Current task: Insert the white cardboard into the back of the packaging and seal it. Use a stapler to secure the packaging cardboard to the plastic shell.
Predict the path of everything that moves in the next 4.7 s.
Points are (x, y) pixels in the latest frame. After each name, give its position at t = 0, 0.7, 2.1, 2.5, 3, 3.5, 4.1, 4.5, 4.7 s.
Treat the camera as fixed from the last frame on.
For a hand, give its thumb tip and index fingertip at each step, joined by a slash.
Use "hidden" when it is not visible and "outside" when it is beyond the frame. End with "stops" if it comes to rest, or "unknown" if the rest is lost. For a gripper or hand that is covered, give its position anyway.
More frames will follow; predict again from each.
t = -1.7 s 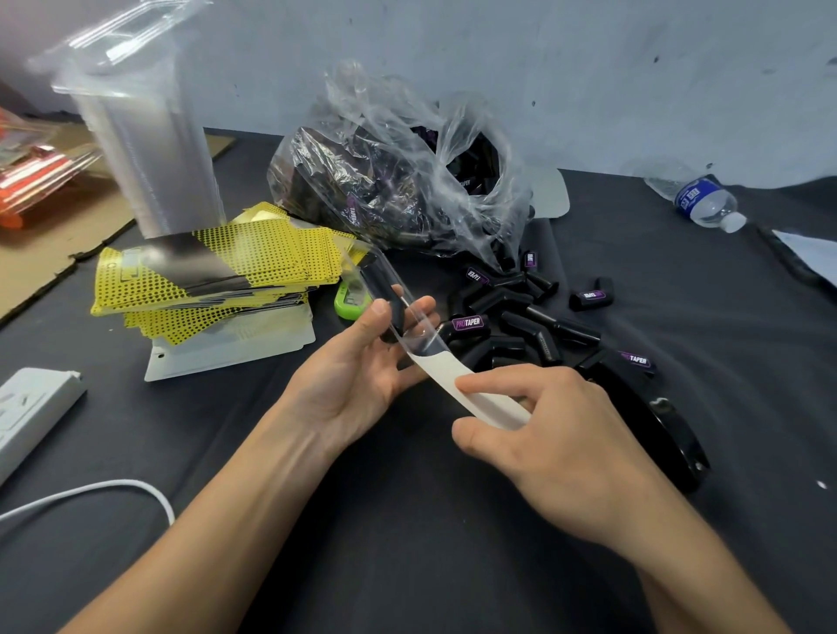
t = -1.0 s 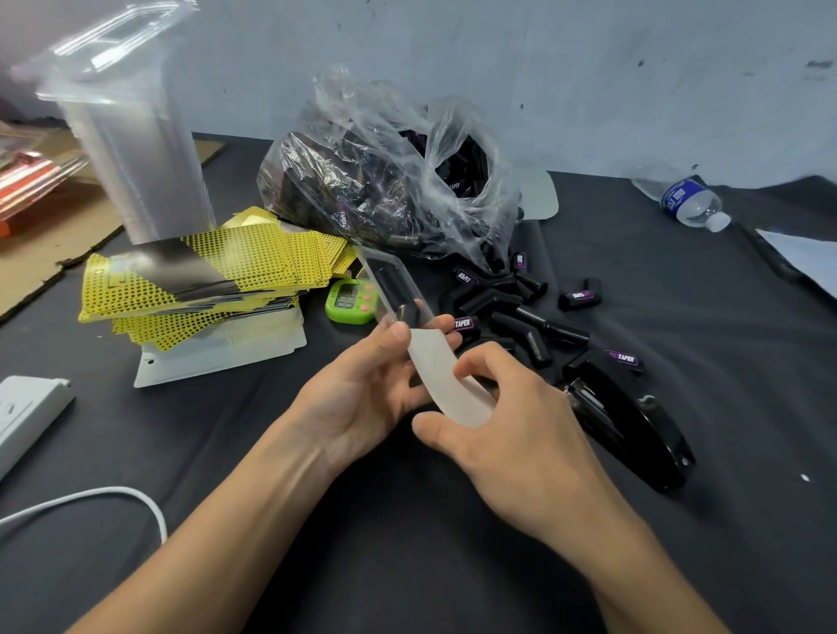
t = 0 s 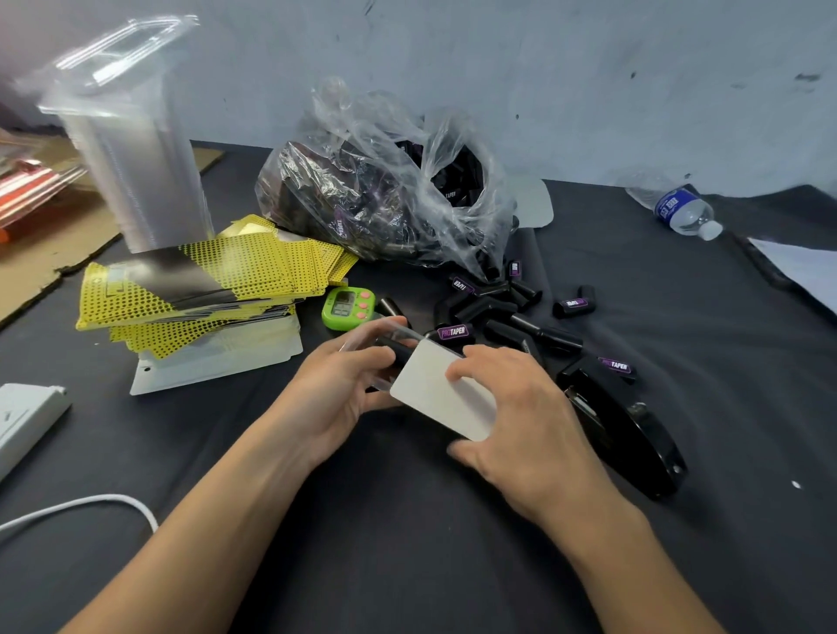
yellow printed backing card with white back: (455, 393) (454, 364) (438, 378) (491, 369) (492, 438) (487, 447) (453, 422) stops
clear plastic shell holding a black rubber part: (399, 356) (373, 338) hidden (495, 354) (497, 428) (496, 444) (462, 420) stops
left hand: (393, 360)/(410, 329) (377, 342)/(391, 317) (403, 360)/(419, 339) (423, 334)/(469, 376) (478, 404)/(515, 413) (532, 413)/(513, 375) outside outside outside
right hand: (455, 460)/(447, 378) (511, 380)/(520, 329) (509, 396)/(491, 381) (567, 411)/(551, 412) (550, 492)/(559, 490) (551, 491)/(555, 481) outside outside outside

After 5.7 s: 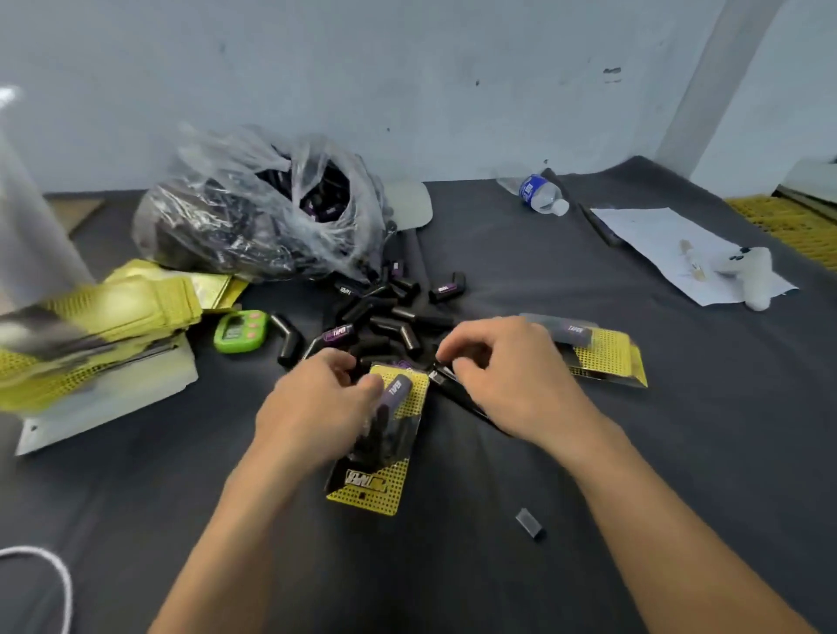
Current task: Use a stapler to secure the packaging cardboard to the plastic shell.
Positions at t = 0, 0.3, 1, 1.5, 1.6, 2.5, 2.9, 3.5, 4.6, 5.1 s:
yellow printed backing card with white back: (379, 438) (383, 393) (381, 383) (394, 388) (404, 380) (395, 426) (391, 433) (391, 437) (377, 358) (379, 366)
clear plastic shell holding a black rubber part: (382, 425) (377, 402) (379, 402) (386, 394) (394, 388) (386, 419) (384, 429) (383, 436) (370, 373) (372, 382)
left hand: (377, 375)/(356, 359) (389, 446)/(371, 358) (346, 430)/(343, 377) (346, 428)/(356, 409) (357, 429)/(373, 390) (366, 397)/(382, 383) (362, 401)/(375, 396) (357, 421)/(377, 398) (340, 391)/(362, 364) (338, 397)/(367, 372)
right hand: (460, 359)/(435, 358) (418, 394)/(407, 353) (427, 402)/(392, 387) (435, 377)/(413, 383) (437, 353)/(422, 366) (420, 361)/(398, 369) (411, 378)/(399, 358) (409, 400)/(391, 373) (402, 401)/(384, 394) (397, 409)/(371, 390)

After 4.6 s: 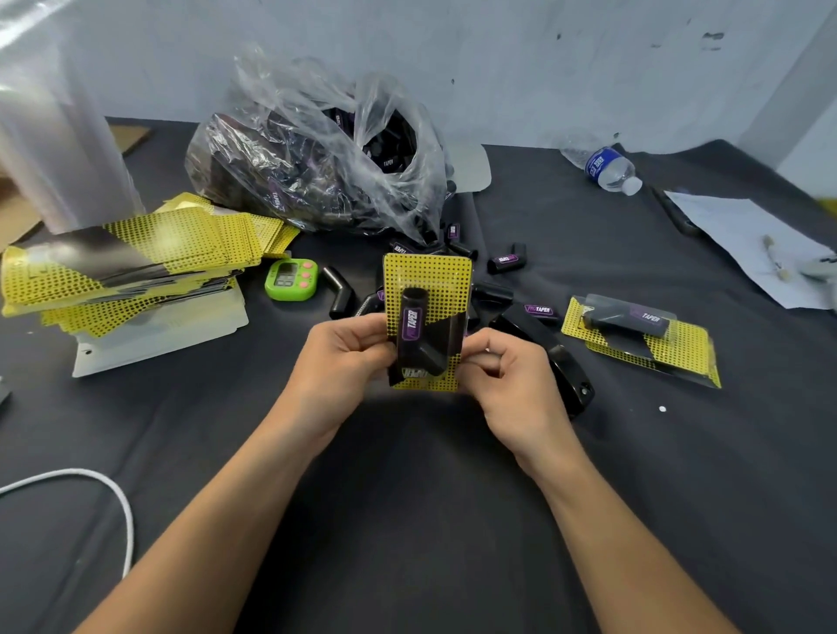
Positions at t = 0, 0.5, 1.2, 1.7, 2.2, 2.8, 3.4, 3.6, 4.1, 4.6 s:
yellow printed backing card with white back: (426, 323) (427, 332) (419, 326) (409, 331) (405, 345) (391, 328) (379, 298) (386, 294) (392, 303) (390, 306)
clear plastic shell holding a black rubber part: (420, 337) (421, 347) (416, 322) (406, 334) (400, 345) (389, 329) (376, 302) (383, 299) (393, 311) (391, 311)
black stapler: (552, 362) (552, 362) (552, 362) (552, 362) (552, 362) (521, 360) (457, 436) stops
left hand: (396, 350)/(424, 325) (392, 357)/(426, 334) (416, 379)/(421, 326) (424, 386)/(424, 343) (389, 332)/(408, 335) (380, 323)/(392, 319) (361, 292)/(379, 293) (367, 296)/(386, 288) (387, 297)/(399, 284) (383, 298)/(399, 290)
right hand: (458, 369)/(443, 359) (452, 377)/(427, 354) (453, 367)/(448, 362) (439, 396)/(429, 383) (447, 391)/(435, 386) (514, 358)/(547, 370) (463, 455)/(437, 409) (452, 450)/(428, 393) (453, 441)/(420, 395) (447, 435)/(415, 399)

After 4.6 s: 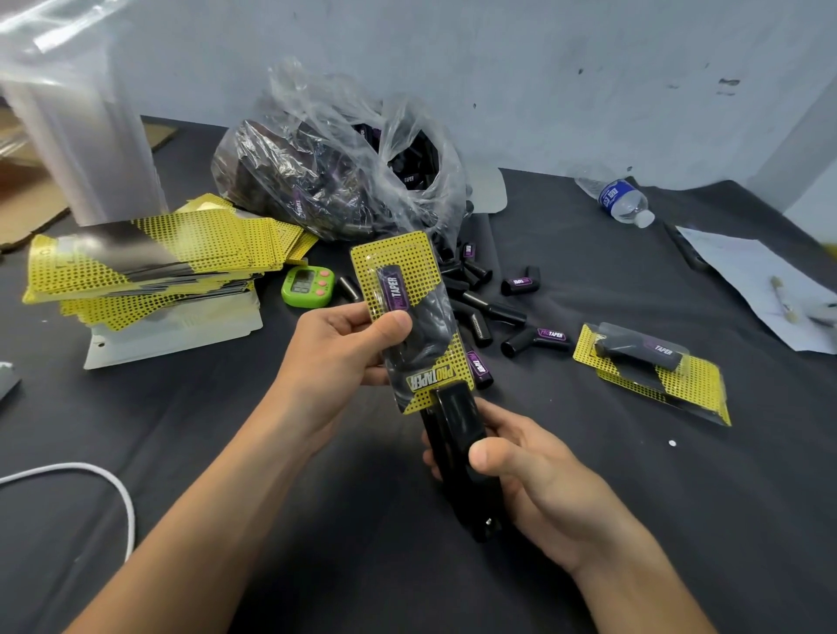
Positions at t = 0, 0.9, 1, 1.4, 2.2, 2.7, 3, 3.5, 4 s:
black stapler: (464, 456) (463, 456) (463, 456) (467, 454) (466, 454) (463, 456) (462, 455) (466, 453) (518, 446)
left hand: (407, 313)/(423, 306) (415, 321)/(430, 311) (412, 322)/(429, 314) (410, 321)/(425, 316) (413, 323)/(428, 319) (406, 318)/(422, 309) (407, 319)/(422, 313) (407, 320)/(421, 312) (388, 313)/(398, 313)
right hand: (463, 456)/(428, 416) (464, 451)/(429, 417) (461, 448)/(429, 416) (458, 444)/(431, 413) (460, 446)/(430, 418) (466, 460)/(429, 417) (463, 459)/(427, 417) (458, 454)/(430, 414) (473, 482)/(466, 445)

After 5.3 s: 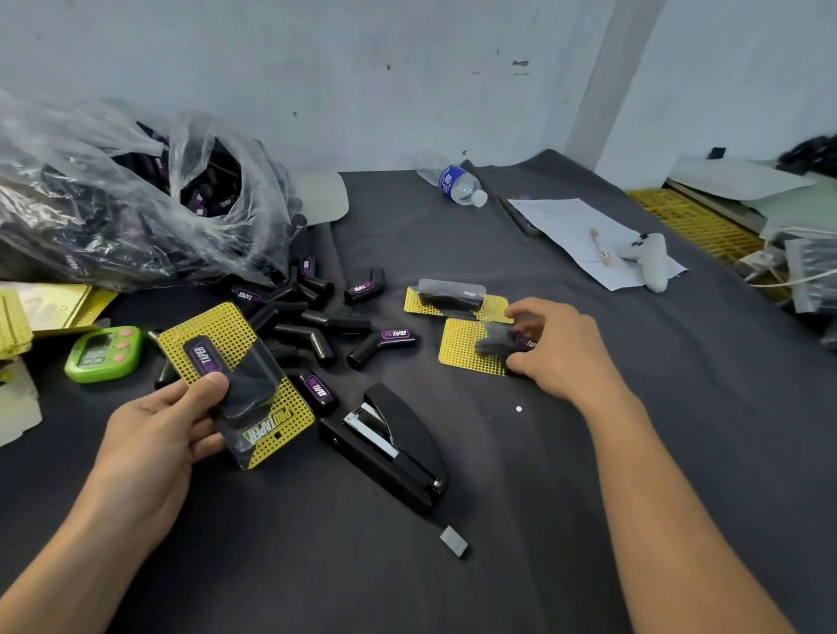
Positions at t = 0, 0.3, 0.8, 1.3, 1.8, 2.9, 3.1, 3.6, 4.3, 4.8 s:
yellow printed backing card with white back: (238, 384) (241, 387) (245, 389) (243, 391) (258, 398) (264, 403) (262, 403) (266, 400) (271, 406) (271, 408)
clear plastic shell holding a black rubber part: (235, 388) (238, 390) (245, 392) (243, 393) (254, 401) (259, 406) (257, 407) (262, 408) (268, 412) (267, 414)
finished yellow blister package: (494, 348) (443, 362) (437, 373) (421, 357) (423, 428) (423, 384) (424, 379) (430, 356) (420, 366) (415, 368)
left hand: (220, 376)/(235, 365) (224, 381)/(242, 377) (230, 384)/(249, 371) (231, 385)/(248, 366) (239, 391)/(259, 372) (244, 394)/(264, 377) (244, 395)/(263, 376) (254, 398)/(270, 379) (261, 399)/(277, 382) (258, 401)/(277, 382)
right hand: (506, 362)/(502, 318) (438, 345)/(471, 355) (431, 361)/(455, 381) (452, 368)/(427, 341) (438, 416)/(403, 399) (454, 379)/(422, 352) (460, 381)/(425, 355) (467, 370)/(437, 337) (453, 376)/(429, 342) (452, 378)/(423, 341)

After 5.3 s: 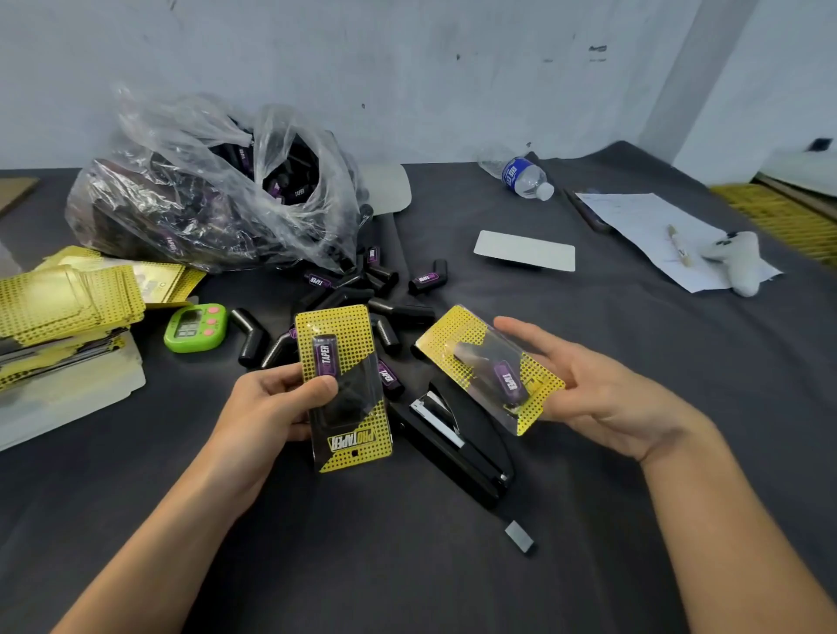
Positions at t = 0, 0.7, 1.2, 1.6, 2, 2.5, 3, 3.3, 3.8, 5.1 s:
finished yellow blister package: (489, 369) (486, 356) (474, 358) (466, 365) (469, 354) (481, 377) (445, 381) (449, 380) (509, 321) (504, 382)
right hand: (532, 414)/(490, 329) (519, 414)/(489, 327) (521, 410)/(509, 354) (524, 376)/(523, 362) (522, 373)/(532, 363) (546, 367)/(529, 340) (439, 386)/(412, 369) (437, 405)/(428, 382) (529, 310)/(512, 313) (486, 420)/(483, 391)

